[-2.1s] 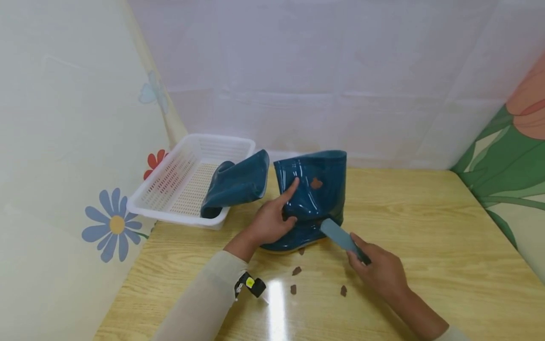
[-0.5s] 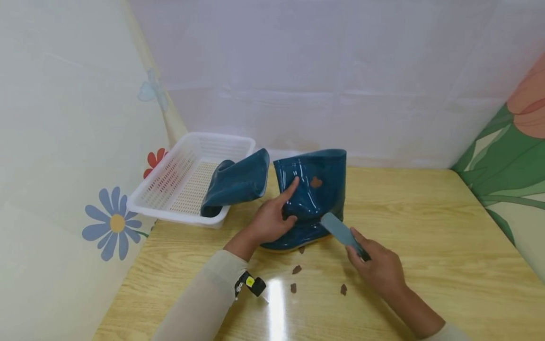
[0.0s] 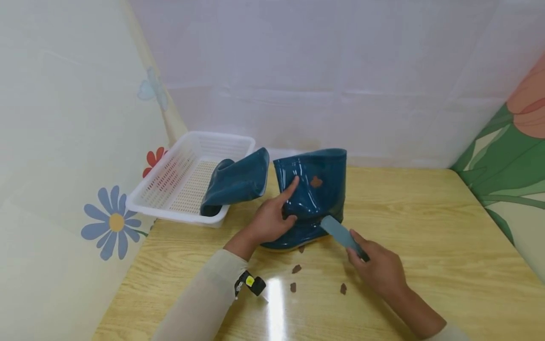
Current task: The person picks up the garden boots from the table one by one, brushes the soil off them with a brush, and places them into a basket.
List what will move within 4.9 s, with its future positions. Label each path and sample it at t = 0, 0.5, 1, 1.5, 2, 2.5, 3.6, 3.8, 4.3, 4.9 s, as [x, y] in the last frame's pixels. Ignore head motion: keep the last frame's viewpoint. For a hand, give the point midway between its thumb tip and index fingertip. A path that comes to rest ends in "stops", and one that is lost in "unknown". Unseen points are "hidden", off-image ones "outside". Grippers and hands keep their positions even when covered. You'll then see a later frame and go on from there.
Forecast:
light blue hand brush: [342, 236] [340, 244] [337, 254] [343, 233] [344, 211] [338, 202] [335, 209] [338, 200] [335, 206] [336, 209]
right hand: [340, 242] [338, 248] [336, 254] [344, 239] [344, 218] [337, 209] [335, 215] [337, 209] [334, 212] [335, 214]

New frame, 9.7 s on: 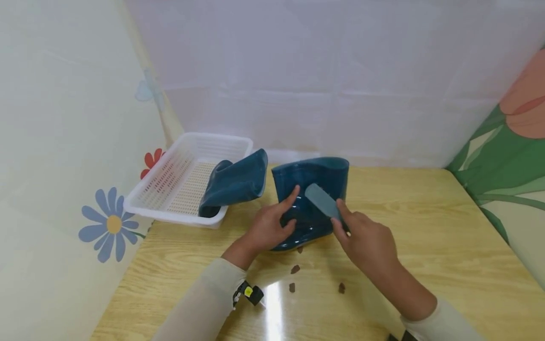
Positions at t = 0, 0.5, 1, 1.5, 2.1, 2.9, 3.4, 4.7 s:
light blue hand brush: [327, 206] [330, 213] [330, 214] [327, 207] [332, 214] stops

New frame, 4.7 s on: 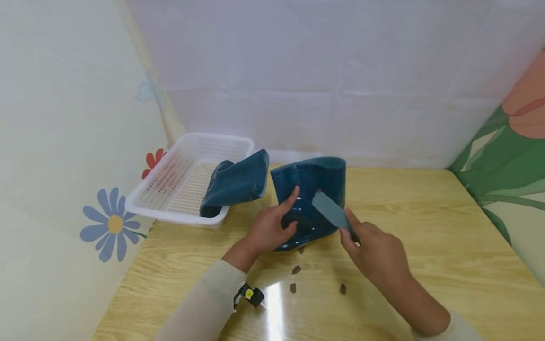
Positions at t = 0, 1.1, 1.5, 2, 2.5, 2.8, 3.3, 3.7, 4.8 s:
dark teal rubber boot: [308, 203] [310, 202] [315, 203] [321, 210] [315, 251] [309, 255] [310, 260] [303, 258] [300, 248]
light blue hand brush: [335, 214] [335, 225] [340, 224] [336, 245] [357, 245] [362, 241] [368, 240] stops
left hand: [288, 205] [289, 203] [291, 206] [295, 217] [287, 245] [272, 255] [278, 249] [274, 239] [305, 283]
right hand: [333, 221] [335, 231] [340, 229] [336, 248] [355, 249] [362, 244] [368, 244] stops

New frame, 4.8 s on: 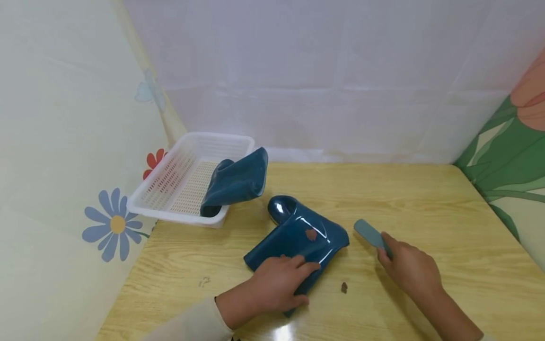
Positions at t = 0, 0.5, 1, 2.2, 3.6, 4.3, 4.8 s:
dark teal rubber boot: [300, 246] [299, 241] [307, 230] [303, 223] [327, 198] stops
light blue hand brush: [373, 237] [374, 238] [373, 238] [370, 238] [395, 224] [367, 227] [346, 229]
left hand: [306, 282] [300, 273] [284, 252] [287, 234] [303, 203] [295, 202] [296, 204]
right hand: [372, 242] [372, 243] [373, 244] [370, 244] [393, 231] [367, 235] [345, 236]

